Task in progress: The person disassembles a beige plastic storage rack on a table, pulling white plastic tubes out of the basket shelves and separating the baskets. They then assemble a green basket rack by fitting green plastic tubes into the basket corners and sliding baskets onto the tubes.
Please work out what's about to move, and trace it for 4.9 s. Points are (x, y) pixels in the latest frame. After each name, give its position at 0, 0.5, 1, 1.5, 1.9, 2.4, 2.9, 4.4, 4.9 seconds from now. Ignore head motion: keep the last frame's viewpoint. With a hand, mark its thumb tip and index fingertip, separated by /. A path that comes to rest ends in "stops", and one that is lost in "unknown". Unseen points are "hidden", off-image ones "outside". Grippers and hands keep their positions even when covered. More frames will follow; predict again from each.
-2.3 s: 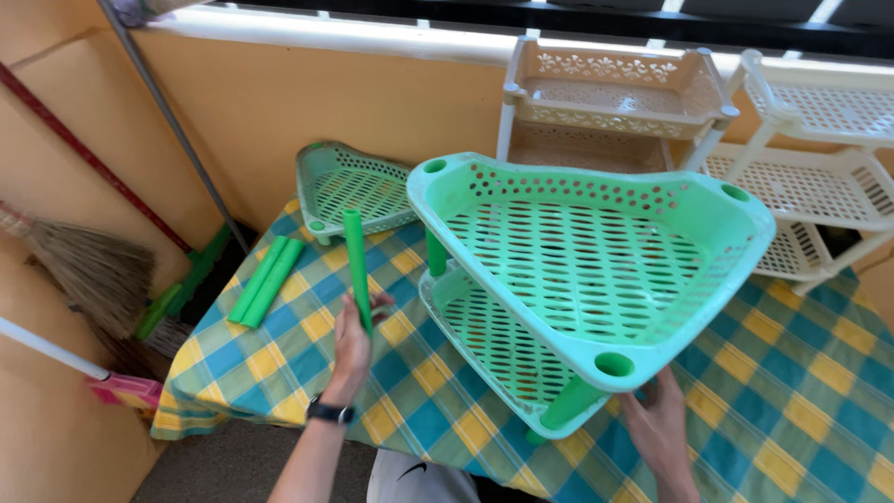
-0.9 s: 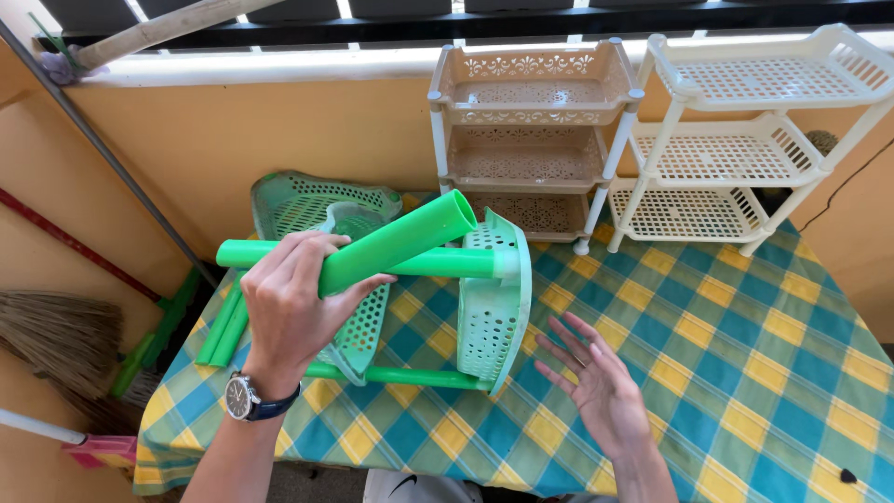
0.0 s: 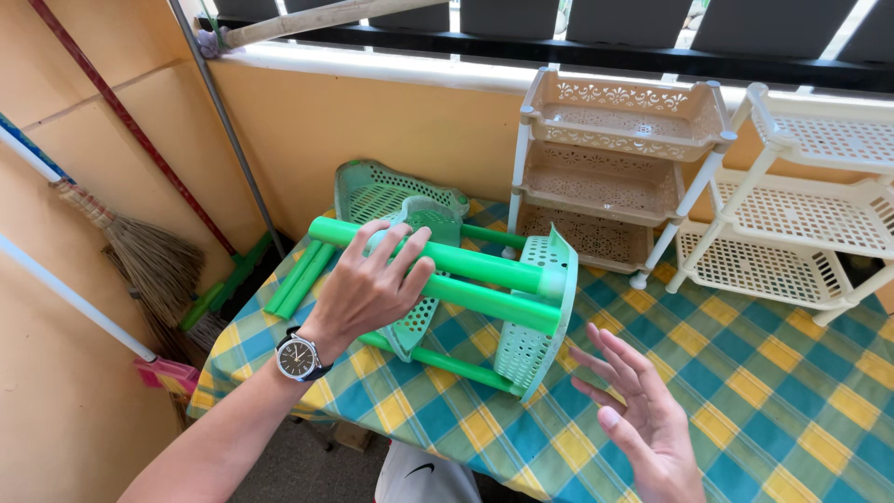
green plastic tube: (468, 298) (486, 330) (667, 390) (644, 305) (624, 289) (723, 292) (689, 307) (682, 324) (682, 331)
left hand: (422, 270)/(416, 262) (417, 315)/(413, 305) (557, 403)/(553, 343) (530, 298)/(532, 267) (529, 296)/(534, 263) (529, 300)/(535, 262) (530, 299)/(533, 263) (522, 305)/(528, 269) (525, 309)/(529, 274)
right hand: (601, 409)/(607, 335) (548, 434)/(593, 349) (639, 411)/(637, 382) (587, 313)/(588, 283) (558, 306)/(571, 253) (750, 314)/(694, 290) (695, 327)/(676, 302) (665, 339)/(663, 319) (670, 344)/(658, 335)

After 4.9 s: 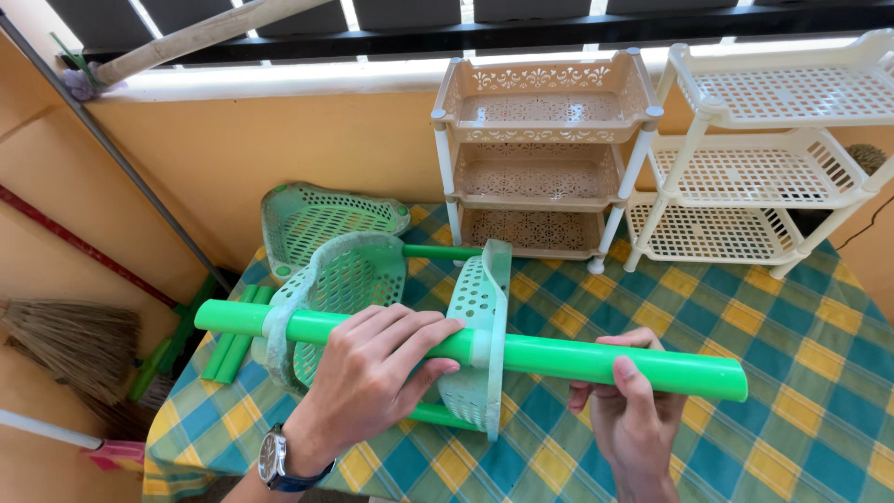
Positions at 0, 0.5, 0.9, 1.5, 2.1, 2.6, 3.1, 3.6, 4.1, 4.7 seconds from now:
green plastic tube: (239, 347) (239, 347) (239, 347) (239, 338) outside (526, 499) (585, 447) (574, 431) (567, 422) (567, 423)
left hand: (453, 362)/(451, 323) (455, 356)/(448, 305) (158, 320)/(159, 321) (241, 344)/(230, 338) outside (469, 493)/(461, 448) (467, 440)/(454, 405) (469, 432)/(457, 407) stops
right hand: (622, 359)/(609, 348) (623, 359)/(604, 335) (647, 371)/(628, 324) (640, 424)/(634, 380) outside/(488, 460) outside/(568, 485) (606, 469)/(599, 432) (593, 448)/(581, 420) (589, 434)/(575, 407) (583, 438)/(565, 408)

